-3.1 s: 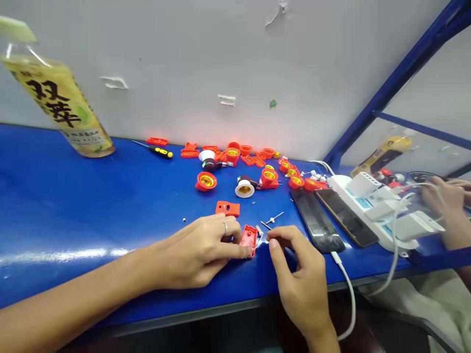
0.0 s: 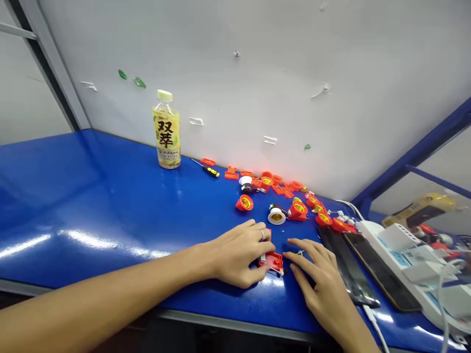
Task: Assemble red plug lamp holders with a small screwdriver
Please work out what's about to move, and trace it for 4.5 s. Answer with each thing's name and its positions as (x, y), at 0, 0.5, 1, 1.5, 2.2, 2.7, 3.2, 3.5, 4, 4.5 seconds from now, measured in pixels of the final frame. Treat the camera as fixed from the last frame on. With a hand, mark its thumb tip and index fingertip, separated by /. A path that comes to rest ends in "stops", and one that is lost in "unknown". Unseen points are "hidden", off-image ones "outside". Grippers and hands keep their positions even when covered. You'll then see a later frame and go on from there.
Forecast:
metal plug pin with white wire: (300, 253) (300, 253) (300, 253) (300, 253) (300, 253) (300, 253) (301, 249) (301, 244) (272, 231) (278, 236)
left hand: (267, 267)/(274, 258) (269, 267)/(273, 260) (270, 269)/(272, 263) (274, 267)/(275, 260) (276, 264)/(274, 259) (274, 261)/(272, 258) (270, 252)/(274, 254) (275, 248)/(279, 247) (273, 235)/(271, 250) (274, 242)/(274, 251)
right hand: (293, 266)/(284, 257) (290, 273)/(286, 273) (294, 274)/(285, 271) (296, 275)/(284, 272) (294, 275)/(284, 274) (319, 259)/(308, 244) (310, 250)/(305, 252) (306, 248)/(302, 247) (280, 239)/(280, 232) (294, 241)/(292, 223)

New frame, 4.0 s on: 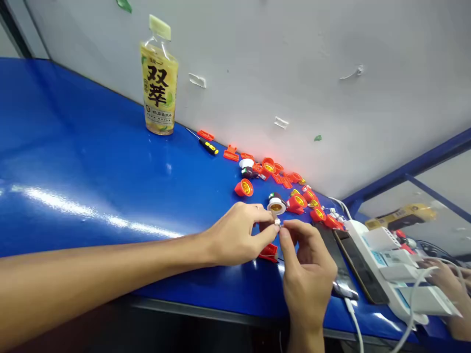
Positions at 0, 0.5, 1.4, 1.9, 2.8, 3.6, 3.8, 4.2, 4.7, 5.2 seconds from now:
metal plug pin with white wire: (278, 223) (284, 229) (286, 248) (281, 249) stops
left hand: (277, 227)/(273, 241) (277, 233)/(275, 243) (266, 262)/(281, 236) (264, 253)/(275, 241) (269, 256)/(278, 256) (268, 256)/(279, 254) (270, 254)/(278, 255) (268, 251)/(280, 257) (267, 247)/(279, 255) (268, 247)/(279, 258)
right hand: (284, 231)/(285, 224) (300, 235)/(301, 217) (292, 253)/(288, 255) (287, 250)/(283, 252) (289, 255)/(284, 255) (289, 254)/(280, 255) (290, 254)/(282, 255) (291, 254)/(280, 254) (291, 256)/(278, 259) (292, 258)/(277, 261)

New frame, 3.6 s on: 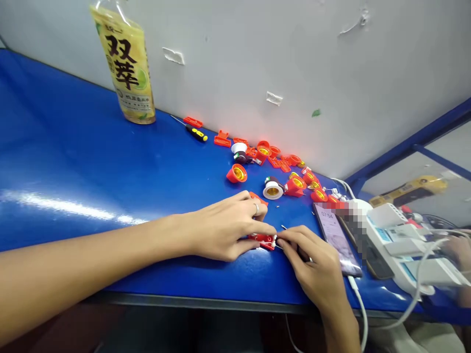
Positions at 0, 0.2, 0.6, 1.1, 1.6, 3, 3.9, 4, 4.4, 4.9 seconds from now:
left hand: (261, 243)/(272, 240) (262, 241)/(271, 240) (261, 237)/(274, 242) (259, 234)/(273, 241) (260, 234)/(272, 244) (260, 243)/(279, 241) (260, 241)/(275, 244) (262, 241)/(275, 244) (262, 240)/(273, 241) (259, 237)/(274, 239)
right hand: (283, 239)/(275, 241) (285, 239)/(276, 241) (285, 239)/(274, 240) (286, 241)/(272, 245) (286, 242)/(271, 247) (290, 244)/(279, 243) (291, 244)/(280, 240) (291, 245)/(283, 242) (282, 246)/(277, 250) (282, 244)/(276, 251)

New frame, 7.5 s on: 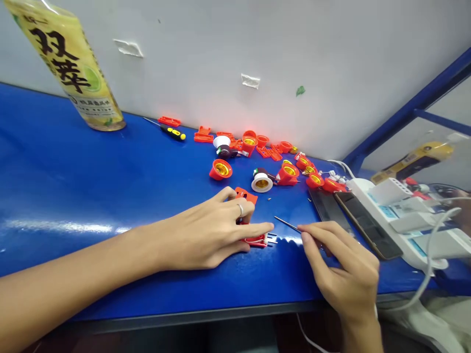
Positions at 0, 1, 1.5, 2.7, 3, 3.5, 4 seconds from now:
red plug housing with white switch: (255, 239) (258, 233) (258, 233) (258, 233) (261, 237) (267, 244) (266, 244)
flat red plug cover: (247, 196) (246, 201) (241, 203) (261, 228) (261, 228) (266, 236) (265, 237)
dark-handled small screwdriver: (313, 238) (311, 241) (314, 244) (311, 239) (293, 239) stops
left hand: (250, 242)/(271, 232) (242, 195)/(247, 195) (239, 191)/(239, 199) (257, 221)/(260, 225) (258, 222)/(262, 226) (263, 249)/(267, 235) (262, 244)/(268, 234)
right hand: (308, 236)/(300, 234) (300, 234)/(295, 230) (302, 232)/(297, 229) (299, 235)/(294, 228) (282, 247)/(282, 212) stops

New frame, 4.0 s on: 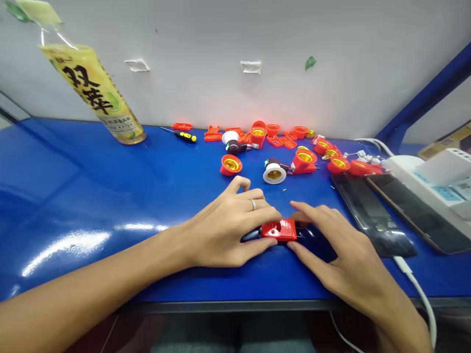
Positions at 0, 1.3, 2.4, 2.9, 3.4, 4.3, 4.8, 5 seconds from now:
red plug housing with white switch: (279, 237) (282, 238) (277, 246) (272, 246) (272, 249) (272, 252) (274, 246) (275, 236)
flat red plug cover: (278, 229) (280, 228) (273, 219) (270, 218) (271, 218) (260, 208) (258, 199) (258, 199)
left hand: (276, 237)/(281, 226) (279, 233)/(281, 223) (273, 222)/(262, 223) (270, 221)/(256, 224) (268, 222)/(256, 225) (261, 206)/(256, 206) (283, 255)/(267, 242) (279, 238)/(265, 242)
right hand: (295, 239)/(292, 204) (297, 240)/(295, 211) (285, 237)/(303, 257) (283, 239)/(293, 253) (281, 237)/(288, 250) (289, 239)/(278, 250) (295, 238)/(291, 251) (292, 243)/(276, 220)

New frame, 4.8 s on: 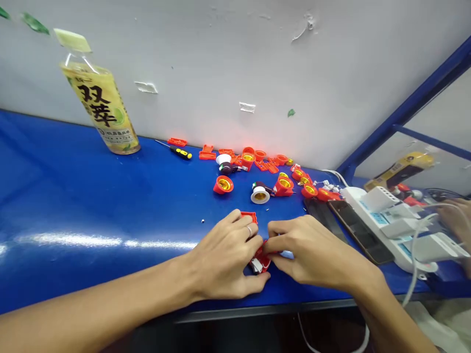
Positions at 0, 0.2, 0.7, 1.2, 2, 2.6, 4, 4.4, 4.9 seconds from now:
red plug housing with white switch: (260, 260) (262, 250) (256, 238) (263, 226) (270, 250) stops
flat red plug cover: (249, 217) (249, 217) (246, 216) (244, 223) (241, 223) (241, 223) (243, 222) (248, 215) (248, 220)
left hand: (267, 267)/(254, 256) (265, 252)/(253, 256) (253, 219)/(242, 240) (242, 221)/(242, 225) (254, 201)/(249, 207) (238, 202)/(243, 211) (240, 226)/(234, 220) (242, 217)/(243, 207) (249, 210)/(245, 217)
right hand: (277, 252)/(273, 264) (275, 256)/(263, 237) (261, 246)/(255, 232) (268, 237)/(257, 225) (251, 212)/(253, 209) (254, 211)/(255, 219) (240, 219)/(248, 220) (242, 213)/(250, 217) (252, 215)/(252, 215)

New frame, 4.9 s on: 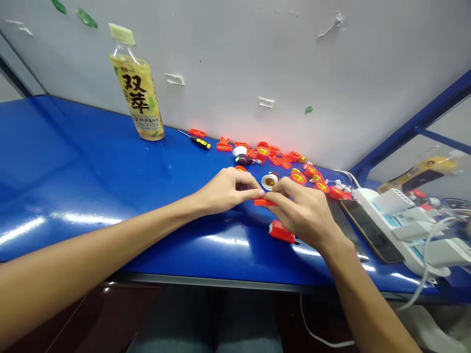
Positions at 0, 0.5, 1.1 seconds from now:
right hand: (268, 198)/(268, 199) (286, 225)/(282, 211) (284, 228)/(273, 226)

